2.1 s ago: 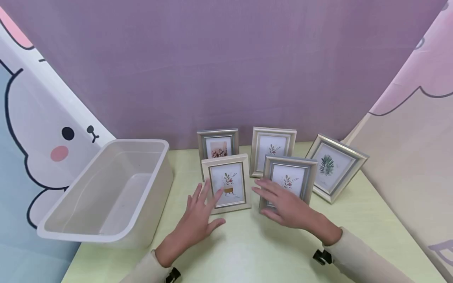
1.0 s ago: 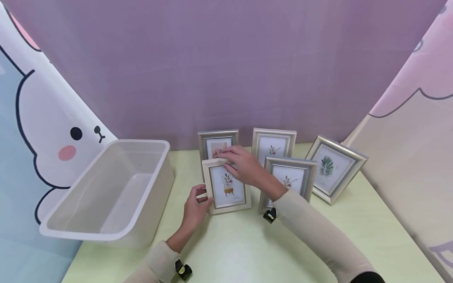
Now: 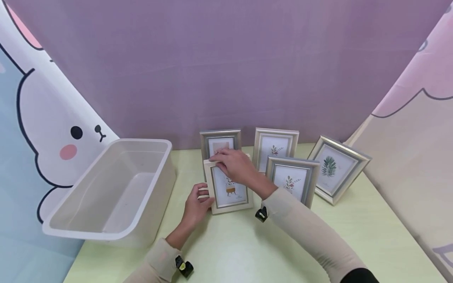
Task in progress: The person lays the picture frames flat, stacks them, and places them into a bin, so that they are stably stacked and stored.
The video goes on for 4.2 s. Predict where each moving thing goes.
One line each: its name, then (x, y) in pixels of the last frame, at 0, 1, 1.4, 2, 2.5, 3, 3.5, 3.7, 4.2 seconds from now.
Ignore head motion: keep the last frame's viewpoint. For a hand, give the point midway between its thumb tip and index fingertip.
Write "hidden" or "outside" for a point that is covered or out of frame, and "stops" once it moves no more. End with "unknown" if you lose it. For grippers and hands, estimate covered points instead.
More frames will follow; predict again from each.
cream picture frame with potted plant print: (229, 186) (225, 183) (222, 185) (218, 185) (220, 184) (228, 182) stops
left hand: (210, 193) (202, 179) (202, 175) (200, 172) (198, 169) (192, 161) (197, 157) stops
right hand: (211, 162) (226, 159) (233, 164) (240, 173) (245, 173) (255, 174) stops

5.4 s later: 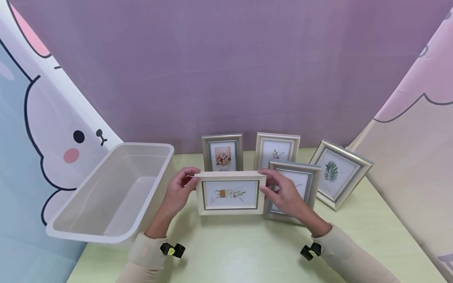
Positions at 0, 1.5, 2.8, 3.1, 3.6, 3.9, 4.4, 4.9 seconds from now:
cream picture frame with potted plant print: (231, 193) (224, 225) stops
left hand: (197, 176) (197, 202) (198, 206) (197, 205) (207, 196) (225, 196) (249, 197) (263, 198)
right hand: (258, 181) (247, 204) (249, 217) (249, 216) (250, 198) (256, 184) (263, 165) (269, 164)

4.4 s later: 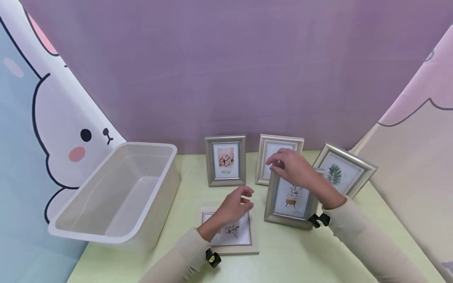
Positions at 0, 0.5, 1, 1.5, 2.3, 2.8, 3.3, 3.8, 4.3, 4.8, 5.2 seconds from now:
silver picture frame with potted plant print: (294, 195) (293, 195) (293, 195) (293, 195) (292, 185) (277, 179) (258, 178) (246, 179) stops
left hand: (252, 199) (266, 200) (268, 201) (268, 199) (265, 187) (253, 174) (241, 164) (234, 165) (228, 167) (218, 165) (217, 164)
right hand: (267, 167) (273, 166) (273, 166) (274, 165) (280, 150) (285, 146) (279, 154) (273, 163) (272, 167) (275, 167) (277, 168)

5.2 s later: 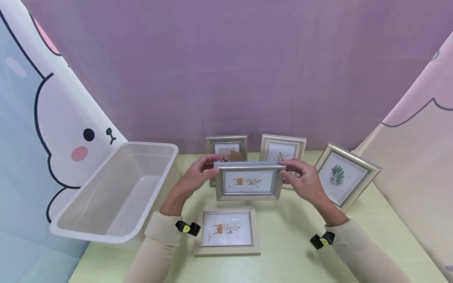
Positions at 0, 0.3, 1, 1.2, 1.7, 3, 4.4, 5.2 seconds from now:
silver picture frame with potted plant print: (248, 182) (248, 182) (248, 188) (248, 188) (248, 187) (243, 191) (228, 218) (228, 224)
left hand: (218, 164) (219, 163) (218, 166) (218, 166) (218, 166) (211, 172) (200, 193) (200, 202)
right hand: (278, 168) (279, 170) (279, 173) (279, 173) (278, 173) (270, 174) (254, 195) (251, 202)

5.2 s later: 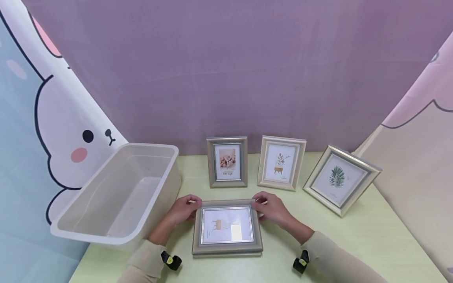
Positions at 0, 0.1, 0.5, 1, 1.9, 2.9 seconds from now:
left hand: (199, 203) (200, 203) (200, 205) (201, 205) (207, 165) (209, 160)
right hand: (251, 203) (251, 203) (251, 206) (251, 206) (244, 161) (228, 140)

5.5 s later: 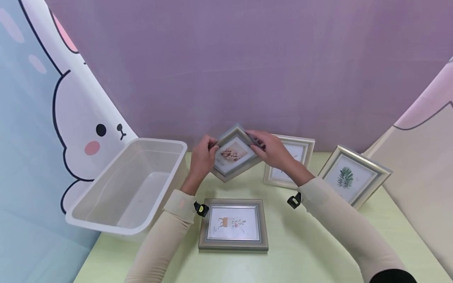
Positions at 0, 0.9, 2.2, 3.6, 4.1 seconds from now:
silver picture frame with pink flower photo: (231, 154) (229, 160) (236, 164) (244, 167) (243, 170)
left hand: (215, 144) (227, 147) (221, 148) (215, 148) (215, 148)
right hand: (247, 139) (255, 149) (263, 155) (273, 158) (272, 160)

